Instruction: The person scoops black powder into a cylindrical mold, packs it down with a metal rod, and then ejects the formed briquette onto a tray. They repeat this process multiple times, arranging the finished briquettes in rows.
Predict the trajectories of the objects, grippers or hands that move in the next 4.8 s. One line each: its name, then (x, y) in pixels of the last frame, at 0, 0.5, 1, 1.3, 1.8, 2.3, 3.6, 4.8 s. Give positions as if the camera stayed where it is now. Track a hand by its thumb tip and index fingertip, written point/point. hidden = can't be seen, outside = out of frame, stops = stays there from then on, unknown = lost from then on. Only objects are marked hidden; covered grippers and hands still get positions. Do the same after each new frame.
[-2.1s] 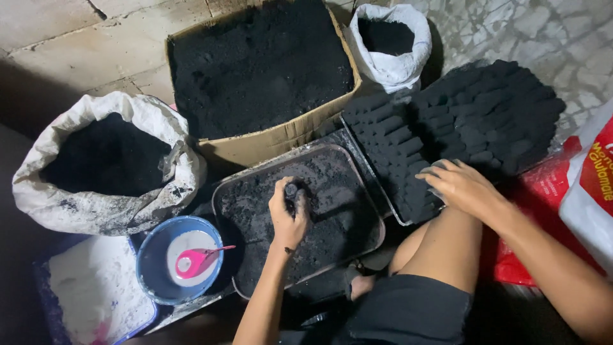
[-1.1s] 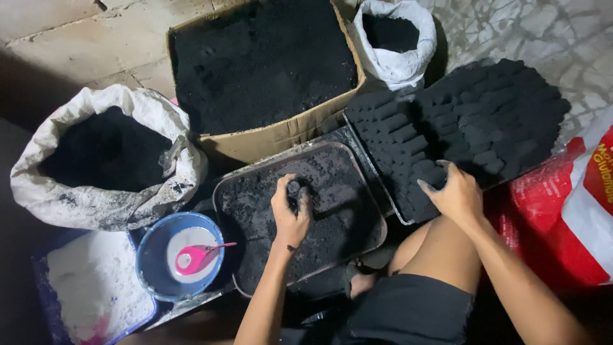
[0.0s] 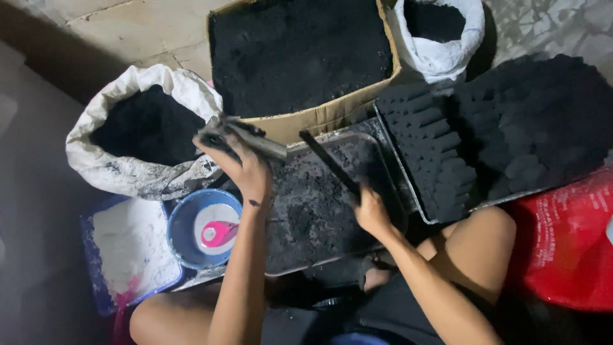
metal cylindrical mold: (257, 143) (294, 199) (301, 206) (309, 204) (311, 205) (308, 215) (311, 214) (308, 208)
long dark metal rod: (331, 166) (355, 161) (365, 171) stops
left hand: (235, 135)/(200, 134) (274, 186)/(276, 189) (276, 191)/(279, 196) (285, 190)/(281, 196) (286, 196)/(279, 196) (287, 192)/(290, 198) (286, 191)/(287, 201) (299, 191)/(294, 198)
right hand: (356, 202)/(359, 186) (368, 185)/(375, 179) (325, 220)/(323, 207) (316, 213)/(323, 215) (322, 211)/(330, 207) (314, 230)/(321, 227) (318, 227)/(325, 229) (338, 213)/(327, 214)

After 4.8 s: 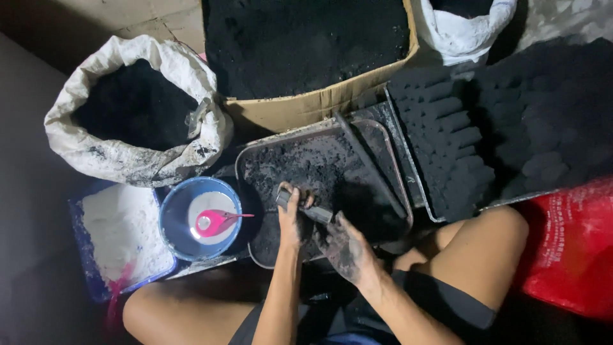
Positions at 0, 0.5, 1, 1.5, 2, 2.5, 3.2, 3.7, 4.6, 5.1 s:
metal cylindrical mold: (306, 208) (304, 210) (324, 205) (388, 192) (384, 189) (379, 190) (366, 192) (331, 195) stops
left hand: (297, 189)/(292, 196) (310, 170)/(290, 182) (332, 173)/(303, 184) (340, 194)/(331, 189) (326, 201)/(333, 180) (324, 221)/(289, 190) (323, 214)/(331, 198) (294, 200)/(286, 184) (341, 198)/(336, 181) (329, 230)/(306, 192)
right hand: (339, 214)/(327, 213) (319, 228)/(323, 232) (338, 219)/(336, 216) (374, 193)/(397, 187) (372, 191)/(389, 184) (366, 191)/(380, 190) (351, 196)/(365, 193) (326, 203)/(334, 194) (326, 205)/(328, 192) (327, 202)/(337, 187)

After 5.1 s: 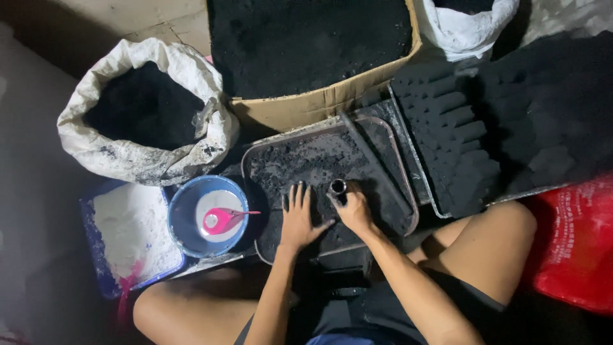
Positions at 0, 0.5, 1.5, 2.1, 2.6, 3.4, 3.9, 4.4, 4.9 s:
metal cylindrical mold: (338, 189) (363, 182) (364, 182) (363, 182) (362, 181) hidden hidden (351, 187) (352, 184)
left hand: (334, 223)/(310, 186) (359, 219)/(337, 181) (326, 196)/(317, 180) (338, 172)/(336, 160) (327, 178)/(326, 168) (345, 157)/(353, 164) (361, 167)/(363, 171) (357, 199)/(348, 177) (355, 199)/(351, 184)
right hand: (331, 196)/(341, 182) (350, 190)/(361, 179) (352, 192)/(362, 180) (351, 189)/(362, 180) (350, 187)/(362, 179) (354, 198)/(354, 183) (350, 199)/(352, 190) (355, 197)/(353, 179) (350, 197)/(356, 180)

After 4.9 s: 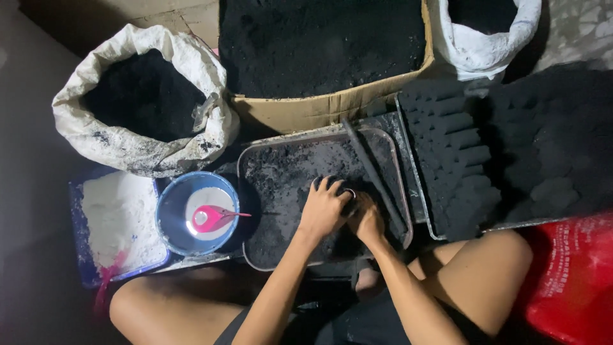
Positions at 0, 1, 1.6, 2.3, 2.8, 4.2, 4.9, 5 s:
left hand: (349, 214)/(347, 198) (324, 201)/(329, 190) (304, 201)/(291, 176) (299, 192)/(293, 178) (304, 212)/(268, 191) (329, 166)/(325, 160) (361, 214)/(345, 184) (355, 218)/(341, 192)
right hand: (345, 210)/(353, 193) (341, 204)/(352, 194) (339, 204)/(352, 199) (337, 204)/(350, 200) (334, 203)/(350, 204) (347, 205)/(353, 199) (346, 211)/(350, 196) (347, 211)/(350, 194)

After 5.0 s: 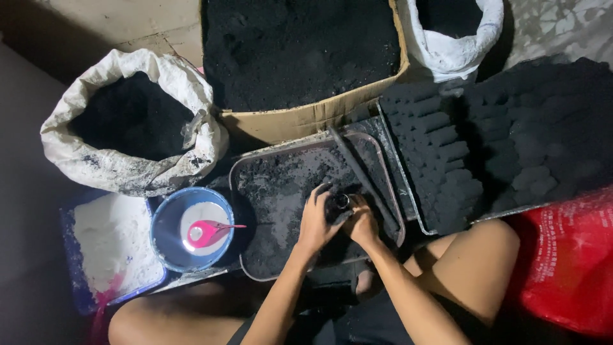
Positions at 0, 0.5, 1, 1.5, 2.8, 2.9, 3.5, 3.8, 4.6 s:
long dark metal rod: (364, 179) (364, 179) (360, 175) (397, 191) (346, 186) (346, 186) (338, 187) (316, 169) (323, 182)
left hand: (347, 220)/(332, 195) (342, 220)/(332, 199) (338, 226)/(326, 198) (334, 218)/(332, 194) stops
right hand: (340, 214)/(341, 197) (363, 214)/(359, 194) (374, 200)/(365, 196) (394, 194)/(394, 200) (359, 195)/(357, 187) (358, 194)/(358, 181) (345, 201)/(345, 182) (331, 178)/(329, 174) (345, 160)/(347, 192)

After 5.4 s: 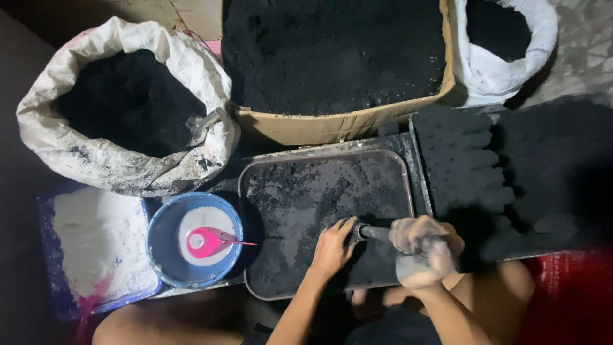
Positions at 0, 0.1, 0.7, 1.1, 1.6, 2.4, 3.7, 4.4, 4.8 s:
long dark metal rod: (396, 237) (398, 237) (428, 274) (420, 255) (413, 234) (420, 246) (424, 245) (419, 249) (429, 261)
right hand: (434, 242)/(414, 249) (434, 247)/(417, 255) (447, 258)/(437, 279) (440, 251)/(427, 273) (453, 237)/(426, 247) (443, 252)/(433, 262) (444, 235)/(438, 254) (452, 243)/(426, 257) (467, 271)/(447, 276)

